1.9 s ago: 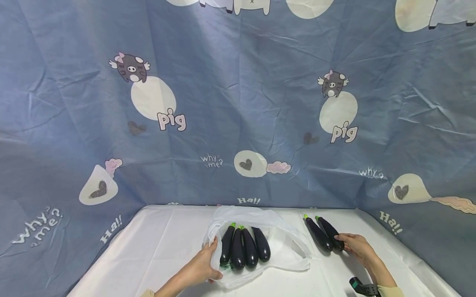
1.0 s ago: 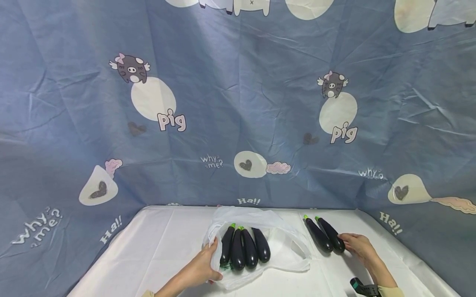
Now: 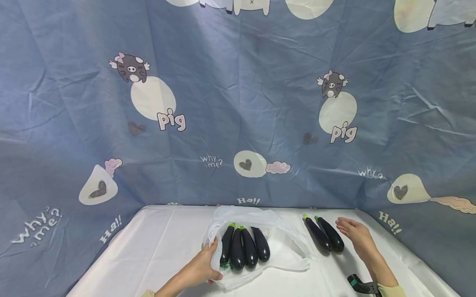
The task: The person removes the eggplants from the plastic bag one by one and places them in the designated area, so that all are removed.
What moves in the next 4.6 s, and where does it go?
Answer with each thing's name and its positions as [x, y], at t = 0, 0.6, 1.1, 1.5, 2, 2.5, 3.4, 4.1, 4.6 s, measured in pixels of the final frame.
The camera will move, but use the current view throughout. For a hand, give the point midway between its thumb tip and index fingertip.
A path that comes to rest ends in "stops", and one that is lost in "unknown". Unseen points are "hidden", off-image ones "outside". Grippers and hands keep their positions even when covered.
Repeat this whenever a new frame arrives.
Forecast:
right hand: [334, 219] [320, 216] [300, 221] [292, 226] [280, 235] [273, 244] [261, 242] [259, 244] [263, 246]

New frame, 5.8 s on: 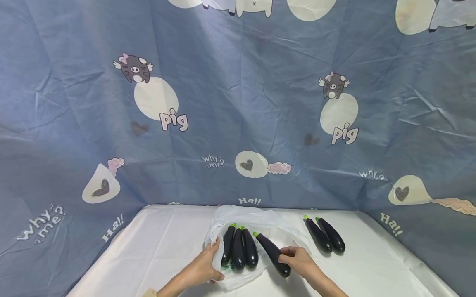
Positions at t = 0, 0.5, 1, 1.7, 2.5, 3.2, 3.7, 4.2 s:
dark purple eggplant: [273, 254] [277, 255] [283, 248] [301, 231] [332, 223] [345, 228] [345, 232] [345, 236]
right hand: [275, 256] [279, 256] [285, 248] [303, 234] [333, 225] [345, 229] unknown

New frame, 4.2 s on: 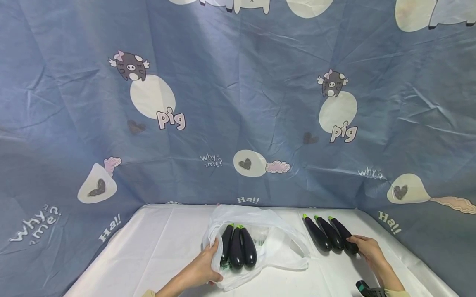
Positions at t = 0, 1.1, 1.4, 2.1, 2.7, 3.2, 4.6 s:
right hand: [344, 238] [348, 228] [343, 223] [318, 221] [302, 230] [287, 241] [252, 245]

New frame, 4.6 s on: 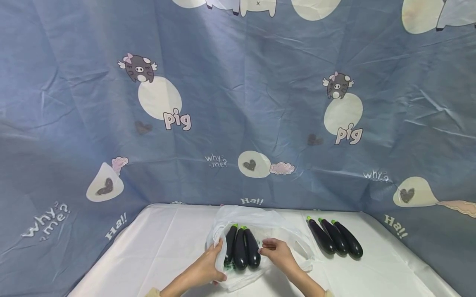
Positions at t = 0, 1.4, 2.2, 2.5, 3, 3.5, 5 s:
dark purple eggplant: [252, 247] [252, 248] [255, 247] [259, 248] [264, 255] [269, 262] [288, 237]
right hand: [256, 246] [250, 250] [254, 249] [258, 250] [264, 257] [270, 264] [289, 241]

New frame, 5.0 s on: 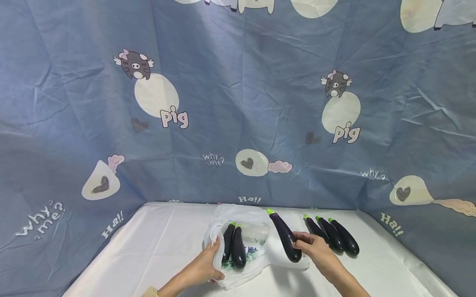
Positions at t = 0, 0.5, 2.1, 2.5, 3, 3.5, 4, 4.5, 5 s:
dark purple eggplant: [286, 236] [306, 223] [362, 231] [365, 236] [362, 239] stops
left hand: [217, 256] [217, 257] [218, 252] [217, 247] [215, 243] stops
right hand: [287, 240] [307, 228] [360, 236] [361, 241] [363, 244] unknown

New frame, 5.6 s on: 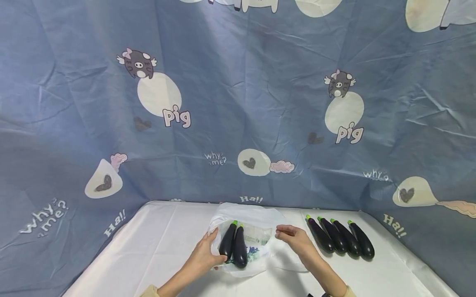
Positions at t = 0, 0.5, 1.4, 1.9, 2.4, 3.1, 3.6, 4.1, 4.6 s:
dark purple eggplant: [239, 247] [239, 247] [239, 247] [240, 247] [240, 246] [243, 247] [249, 252] [258, 257] [264, 267]
right hand: [271, 231] [249, 240] [237, 245] [235, 249] [237, 248] [240, 249] [246, 254] [258, 260] [264, 270]

